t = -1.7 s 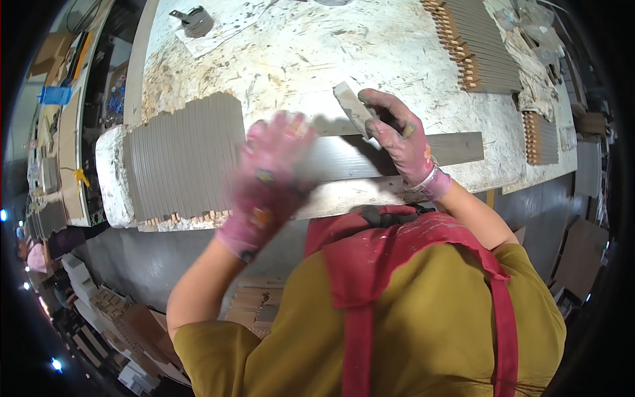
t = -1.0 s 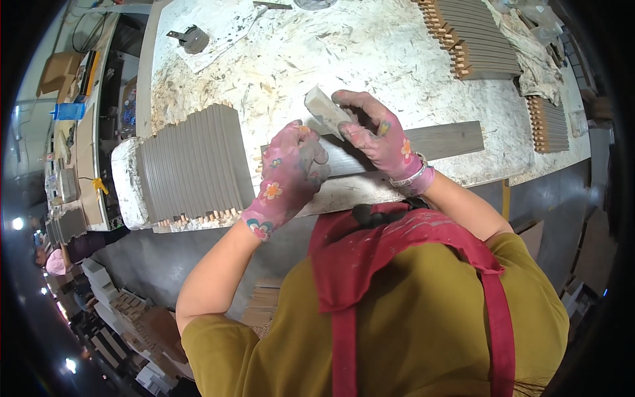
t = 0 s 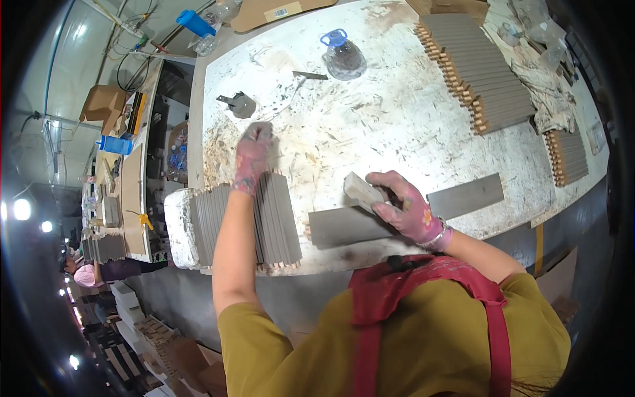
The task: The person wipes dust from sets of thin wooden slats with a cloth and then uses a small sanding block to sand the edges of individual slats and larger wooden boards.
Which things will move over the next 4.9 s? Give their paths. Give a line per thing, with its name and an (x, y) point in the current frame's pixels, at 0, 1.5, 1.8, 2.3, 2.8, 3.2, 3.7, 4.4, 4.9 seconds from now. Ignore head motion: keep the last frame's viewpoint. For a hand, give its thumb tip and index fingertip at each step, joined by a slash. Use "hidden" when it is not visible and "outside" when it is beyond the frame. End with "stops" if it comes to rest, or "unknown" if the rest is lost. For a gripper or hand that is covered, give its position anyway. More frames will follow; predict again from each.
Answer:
small thin wooden stick: hidden hidden (300, 243) (317, 239) (316, 238) (317, 239) (275, 194) hidden hidden
left hand: (271, 130)/(274, 127) (259, 162)/(259, 150) (288, 257)/(288, 245) (306, 258)/(310, 240) (303, 264)/(309, 237) (303, 266)/(311, 239) (269, 219)/(268, 197) (231, 108)/(223, 105) (226, 106)/(221, 106)

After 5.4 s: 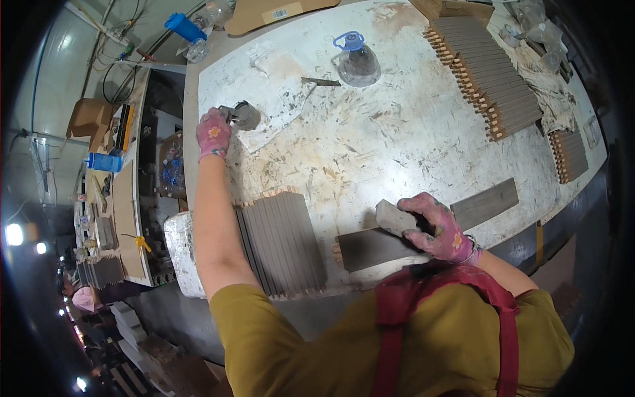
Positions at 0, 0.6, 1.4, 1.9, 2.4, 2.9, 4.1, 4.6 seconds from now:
small pale sanding block: (395, 218) (391, 212) (390, 214) (393, 215) (392, 216) (392, 211) (561, 189) (568, 199)
stained off-white cloth: (554, 101) (554, 101) (554, 101) (554, 101) (554, 101) (554, 101) (554, 101) (532, 83)
small thin wooden stick: hidden (296, 237) (339, 260) hidden hidden hidden hidden hidden
left hand: (224, 118)/(220, 119) (281, 245)/(281, 237) (324, 274)/(329, 263) (271, 194)/(269, 182) (258, 128)/(246, 121) (313, 254)/(309, 240) (527, 83)/(526, 57) (512, 43)/(507, 28)
right hand: (406, 236)/(402, 206) (403, 227)/(398, 199) (402, 228)/(395, 200) (405, 230)/(400, 202) (405, 230)/(401, 199) (406, 224)/(398, 195) (566, 199)/(561, 187) (571, 206)/(568, 197)

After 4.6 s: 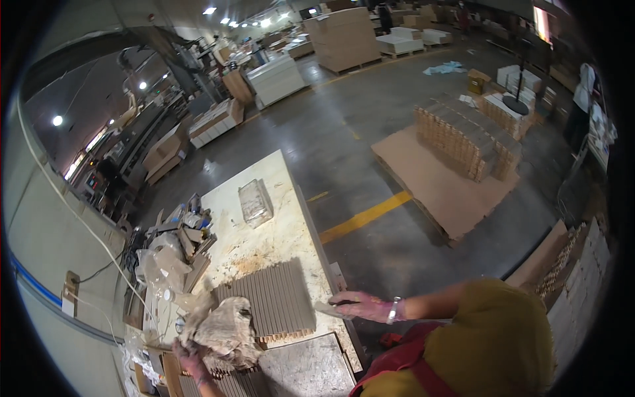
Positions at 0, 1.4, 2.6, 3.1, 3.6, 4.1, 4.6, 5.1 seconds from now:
small pale sanding block: (330, 310) hidden hidden outside hidden hidden hidden outside

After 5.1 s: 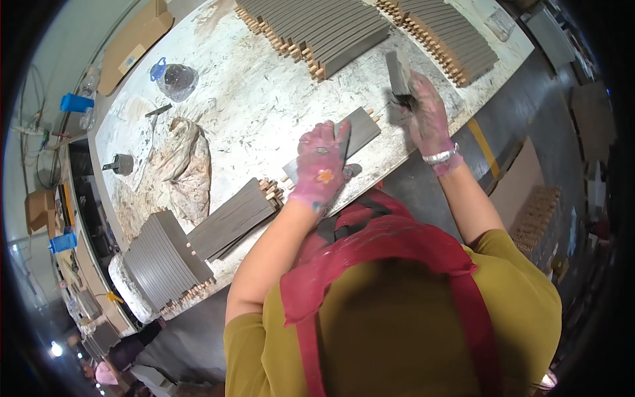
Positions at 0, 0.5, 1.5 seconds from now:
small pale sanding block: (398, 74) (392, 72) (217, 180)
grey wooden slat with dowels: (334, 146) (261, 187) hidden
left hand: (351, 156)/(345, 123) (246, 188)/(270, 154) (217, 226)/(210, 208)
right hand: (414, 81)/(403, 71) (412, 75)/(397, 68) (230, 192)/(222, 167)

